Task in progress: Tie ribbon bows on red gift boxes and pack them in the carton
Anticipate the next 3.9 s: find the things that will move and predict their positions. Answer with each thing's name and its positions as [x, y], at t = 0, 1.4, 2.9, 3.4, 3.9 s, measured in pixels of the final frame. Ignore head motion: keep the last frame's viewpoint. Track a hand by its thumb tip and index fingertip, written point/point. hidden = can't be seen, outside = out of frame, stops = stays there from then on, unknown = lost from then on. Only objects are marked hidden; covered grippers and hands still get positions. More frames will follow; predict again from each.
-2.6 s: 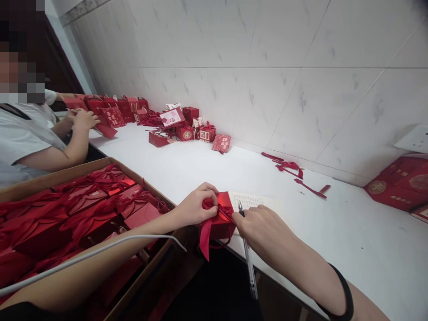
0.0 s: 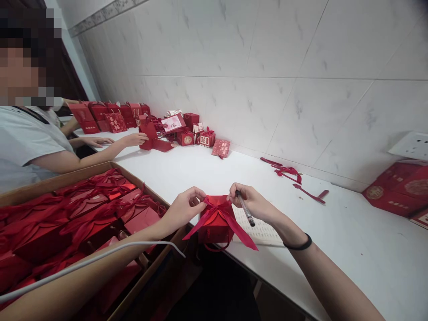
red gift box with ribbon bow: [216, 220] [218, 223] outside [53, 260] [52, 246]
left hand: [207, 203]/[206, 200] [207, 204]/[197, 212] outside [47, 281]/[56, 247] [56, 253]/[60, 225]
right hand: [232, 202]/[233, 200] [231, 211]/[240, 207] unknown

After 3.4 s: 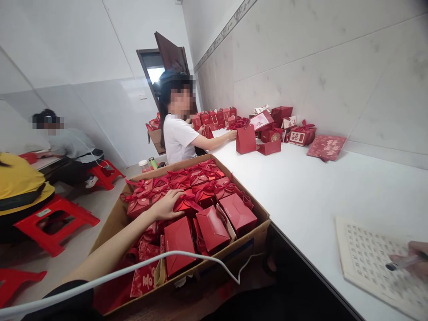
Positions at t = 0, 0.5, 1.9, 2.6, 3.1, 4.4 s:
lined notebook with handwriting: [380, 264] [380, 264] [348, 258] [354, 261] [354, 263] [354, 267]
left hand: [183, 211]/[186, 195] [187, 198]/[188, 184] [337, 225]/[341, 219] [347, 233]/[338, 215] stops

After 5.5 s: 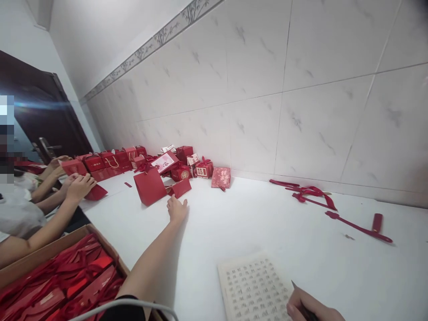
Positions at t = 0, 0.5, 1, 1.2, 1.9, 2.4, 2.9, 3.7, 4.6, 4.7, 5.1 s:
clear pen with black ends: hidden hidden [307, 315] outside [339, 305] [323, 305] [282, 273] [259, 277] [257, 280] [257, 279] [260, 281]
lined notebook with handwriting: [255, 292] [255, 292] [255, 292] [257, 313] [292, 289] [354, 298] [357, 303] stops
red gift box with cartoon couple: [181, 188] [183, 187] [195, 203] [203, 213] [220, 244] [235, 258] [234, 299] [239, 318] [240, 320] [240, 319] outside
left hand: [184, 199]/[174, 195] [179, 190]/[176, 186] [190, 204]/[189, 203] [198, 215]/[195, 216] [206, 231]/[202, 233] [230, 262]/[224, 228] [224, 252]/[224, 233] [233, 234]/[227, 220] [224, 253]/[238, 230] stops

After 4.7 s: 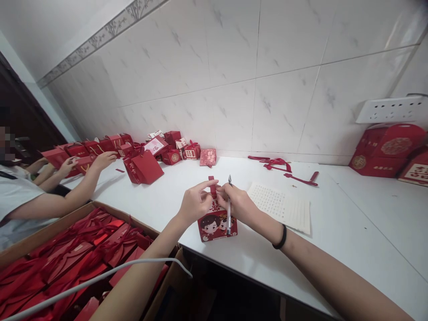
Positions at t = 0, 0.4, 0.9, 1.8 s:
right hand: [220, 195]/[221, 198] [216, 196]/[223, 197] [212, 212]/[218, 196] [213, 207]/[220, 198]

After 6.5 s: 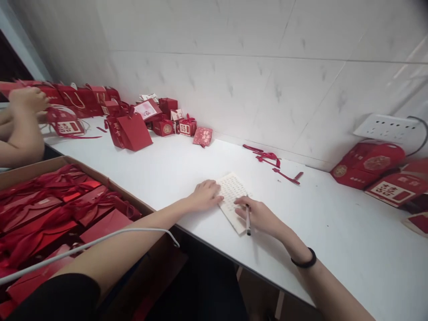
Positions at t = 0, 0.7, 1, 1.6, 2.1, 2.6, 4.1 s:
clear pen with black ends: [247, 218] [261, 198] [259, 207] [258, 200] [256, 200] [257, 201] [259, 203]
lined notebook with handwriting: [233, 202] [230, 206] [229, 209] stops
right hand: [239, 206]/[237, 205] [243, 190]/[240, 201] [234, 194]/[242, 199] [238, 202]/[247, 207] stops

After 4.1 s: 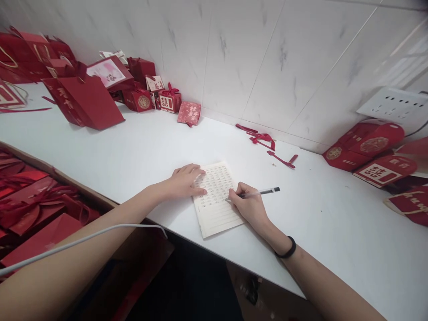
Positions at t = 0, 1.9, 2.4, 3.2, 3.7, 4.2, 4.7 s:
clear pen with black ends: [253, 194] hidden hidden [228, 154] [223, 171] [218, 173] [215, 176]
lined notebook with handwriting: [217, 199] [260, 252] stops
plain red gift bag with strap: [95, 103] [79, 96] [115, 114] [201, 172] [202, 187] [197, 188] [194, 185]
left hand: [206, 191]/[206, 174] [77, 100]/[68, 86] [98, 109]/[103, 108] [186, 152]/[182, 154] [189, 151]/[190, 151] [191, 150]/[188, 151] [191, 151]/[199, 141]

